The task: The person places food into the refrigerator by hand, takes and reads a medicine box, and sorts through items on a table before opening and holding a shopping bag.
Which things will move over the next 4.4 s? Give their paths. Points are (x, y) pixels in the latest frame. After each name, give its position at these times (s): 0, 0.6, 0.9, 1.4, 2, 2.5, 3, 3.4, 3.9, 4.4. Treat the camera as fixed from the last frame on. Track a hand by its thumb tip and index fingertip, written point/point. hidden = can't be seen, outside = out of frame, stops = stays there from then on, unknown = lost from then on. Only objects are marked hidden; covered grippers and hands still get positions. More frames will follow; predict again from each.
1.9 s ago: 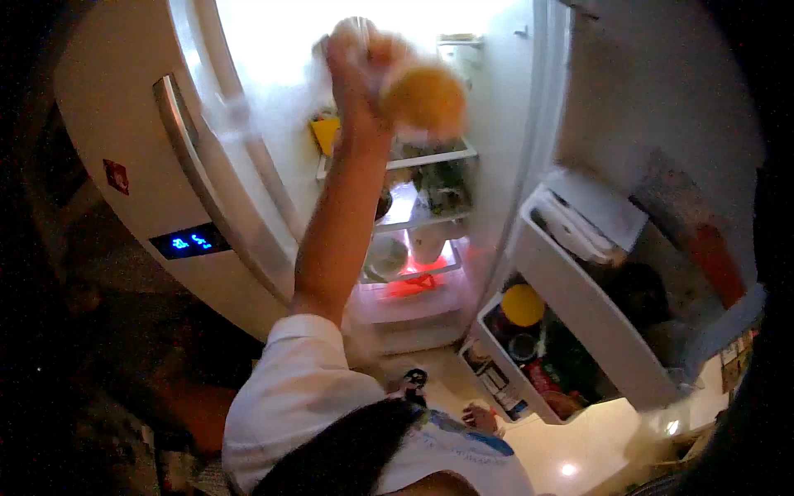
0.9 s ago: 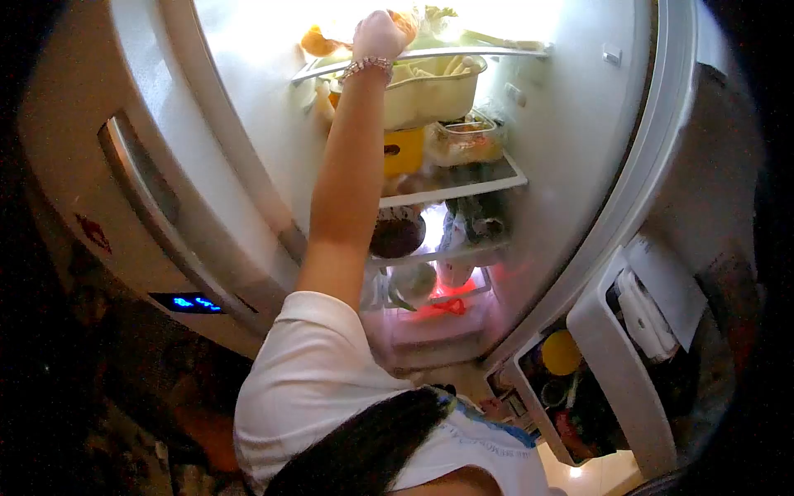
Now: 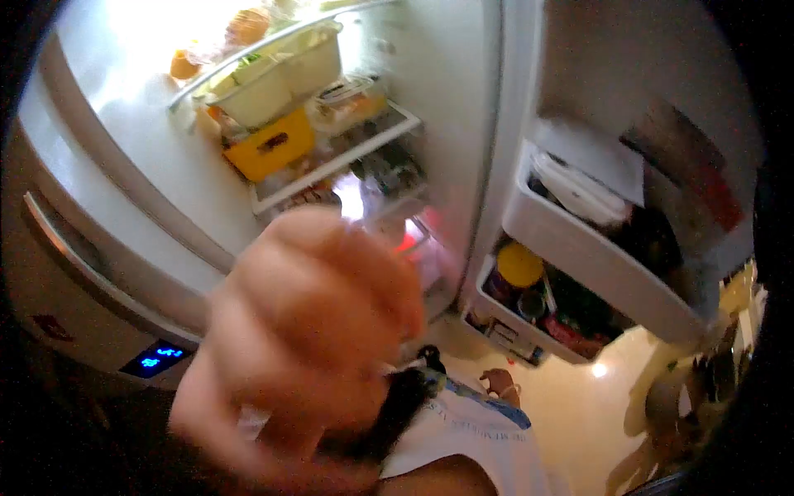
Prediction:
refrigerator door with shelves: (614, 217) (614, 217) (588, 255) (567, 291) (552, 368) hidden hidden hidden hidden hidden
right hand: (478, 382)/(475, 379) outside outside outside (599, 456)/(594, 457) unknown

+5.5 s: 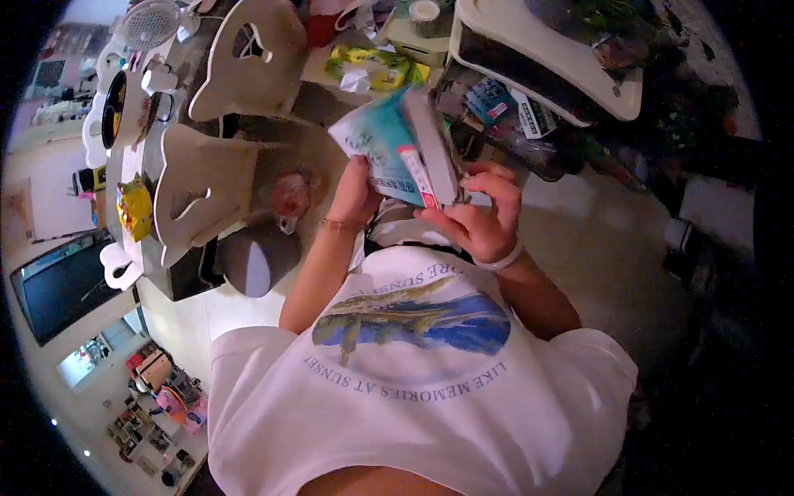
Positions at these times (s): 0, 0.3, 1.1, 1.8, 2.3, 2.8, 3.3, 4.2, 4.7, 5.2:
dark translucent plastic drawer: (511, 124) (511, 124) (511, 124) (511, 124) (511, 124) (503, 116) (493, 121) (493, 121) (493, 121) (503, 99)
large teal and white medicine box: (397, 149) (345, 133) (361, 131) (378, 158) (380, 158) (372, 163) (393, 174) (409, 178) (408, 179) (385, 178)
left hand: (347, 147)/(386, 138) (314, 153)/(366, 133) (318, 146)/(327, 137) (348, 194)/(343, 165) (356, 184)/(353, 179) (339, 188)/(339, 184) (352, 217)/(351, 214) (366, 219)/(365, 215) (372, 216)/(371, 213) (371, 204)/(369, 201)
right hand: (429, 213)/(452, 207) (380, 251)/(394, 179) (398, 189)/(439, 132) (406, 170)/(409, 148) (408, 191)/(408, 187) (513, 158)/(521, 155) (474, 100)/(475, 110) (552, 124)/(542, 126) (504, 165)/(507, 166) (524, 102)/(518, 103)

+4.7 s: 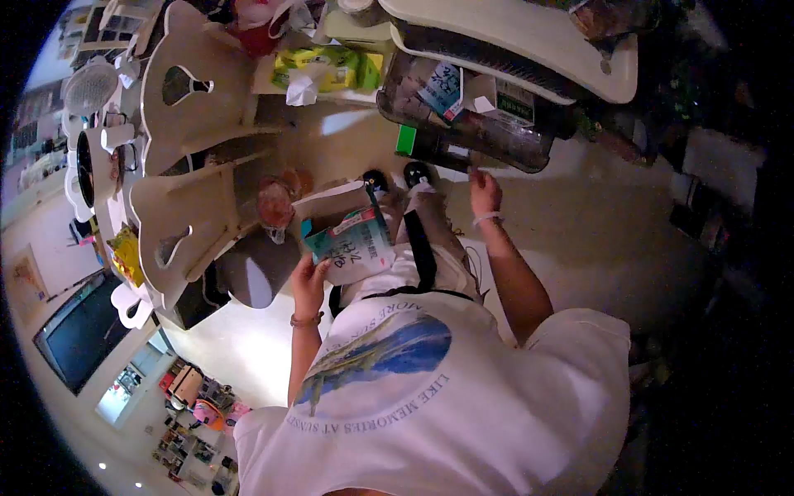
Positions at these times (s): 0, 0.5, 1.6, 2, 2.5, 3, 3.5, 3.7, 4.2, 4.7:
dark translucent plastic drawer: (466, 109) (474, 78) (437, 133) stops
large teal and white medicine box: (347, 238) (332, 229) (289, 257) (293, 279) (275, 284) (277, 248) (279, 247) (276, 243) (281, 200) (307, 205)
left hand: (329, 262)/(327, 259) (321, 258)/(320, 252) (265, 279)/(260, 260) (255, 290)/(259, 276) (237, 299)/(241, 287) (293, 283)/(300, 269) (305, 284)/(302, 271) (303, 276)/(302, 266) (299, 223)/(298, 219) (319, 225)/(315, 214)
right hand: (477, 168)/(482, 167) (499, 80)/(492, 80) (288, 224)/(292, 208) (272, 233)/(275, 217) (320, 278)/(321, 266) (326, 258)/(322, 242) (324, 255)/(321, 243) (320, 244)/(320, 238) (313, 202)/(313, 197) (342, 200)/(314, 200)

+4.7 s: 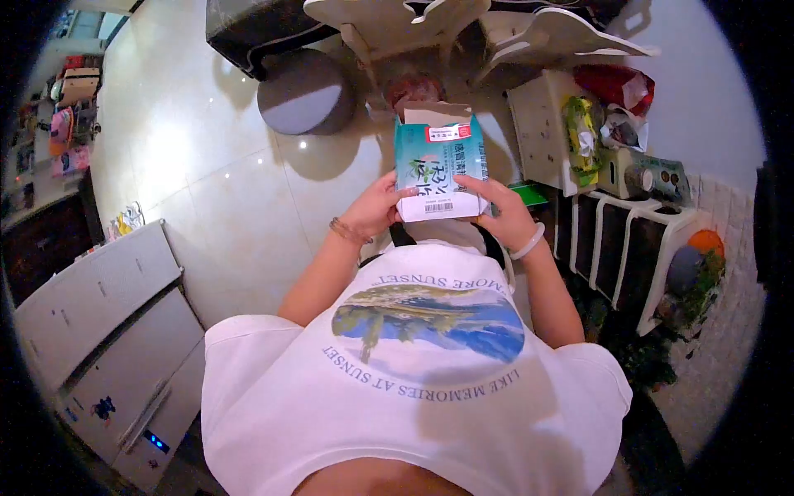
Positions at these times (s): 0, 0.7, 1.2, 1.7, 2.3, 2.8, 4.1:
large teal and white medicine box: (440, 164) (434, 97) (429, 33) (441, 37) (401, 112) (430, 108) hidden
left hand: (414, 189)/(420, 175) (406, 157)/(416, 129) (408, 82)/(416, 74) (376, 70)/(402, 65) (369, 115)/(378, 116) (396, 112)/(409, 118) (416, 198)/(419, 198)
right hand: (473, 215)/(464, 178) (500, 162)/(496, 133) (504, 82)/(496, 73) (511, 95)/(513, 64) (452, 120)/(453, 123) (436, 108)/(440, 105) (423, 84)/(422, 79)

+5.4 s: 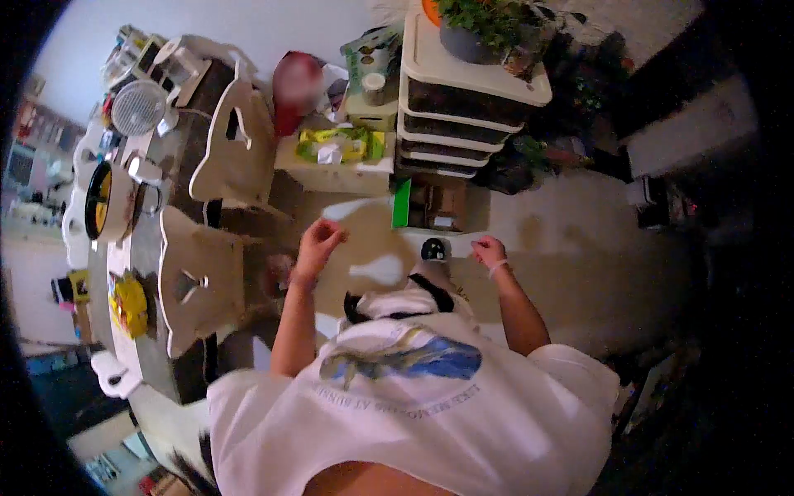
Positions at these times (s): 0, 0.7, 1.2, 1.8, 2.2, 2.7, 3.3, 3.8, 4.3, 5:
green resealable pouch: (372, 60) (372, 60) (372, 60) (383, 54) (384, 56) (392, 53) (389, 50) (392, 59) (365, 34) (363, 29)
dark brown box: hidden hidden (377, 35) (377, 35) (377, 35) (377, 35) (384, 30) (295, 23) (279, 41) (294, 35)
left hand: (340, 234)/(337, 234) (377, 189)/(376, 189) (306, 153)/(299, 157) (323, 78)/(318, 73) (348, 59)/(349, 45) (350, 48)/(362, 41) (372, 40)/(370, 23) (292, 37)/(281, 29) (275, 60)/(267, 51) (292, 61)/(287, 46)
right hand: (473, 246)/(477, 247) (484, 218)/(485, 213) (399, 163)/(401, 162) (342, 38)/(379, 26) (347, 37)/(363, 32) (361, 73)/(373, 70) (367, 51)/(370, 45) (379, 49)/(385, 54) (359, 16)/(366, 17) (370, 16)/(370, 18)

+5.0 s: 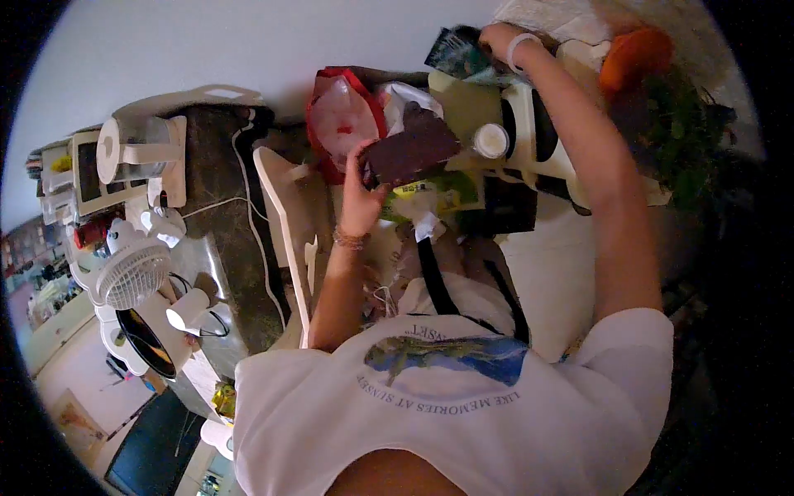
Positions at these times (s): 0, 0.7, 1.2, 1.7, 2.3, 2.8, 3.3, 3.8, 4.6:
green resealable pouch: (469, 56) (489, 55) stops
dark brown box: (409, 149) (495, 89) (518, 97) (518, 97) (505, 88) (498, 92) (496, 84) stops
clear jar with white lid: (490, 141) (490, 141) (498, 142) (511, 174) (508, 137) (506, 122) stops
white shopping bag: (409, 104) (409, 104) (409, 104) (409, 104) (409, 104) (409, 104) (409, 104) (402, 124) (412, 130)
left hand: (398, 181)/(373, 141) (467, 104)/(454, 67) (459, 145)/(449, 106) (489, 165)/(488, 136) (481, 108)/(479, 110) (429, 122)/(417, 115) (458, 111)/(459, 93) (398, 151)/(408, 133) (390, 138)/(382, 129)
right hand: (495, 48)/(489, 46) (541, 156)/(549, 157) (484, 158)/(510, 127) (523, 195)/(545, 162) (501, 153)/(519, 128) (497, 162)/(505, 152) (484, 160)/(488, 153) (491, 237)/(491, 241) (453, 177)/(463, 173)

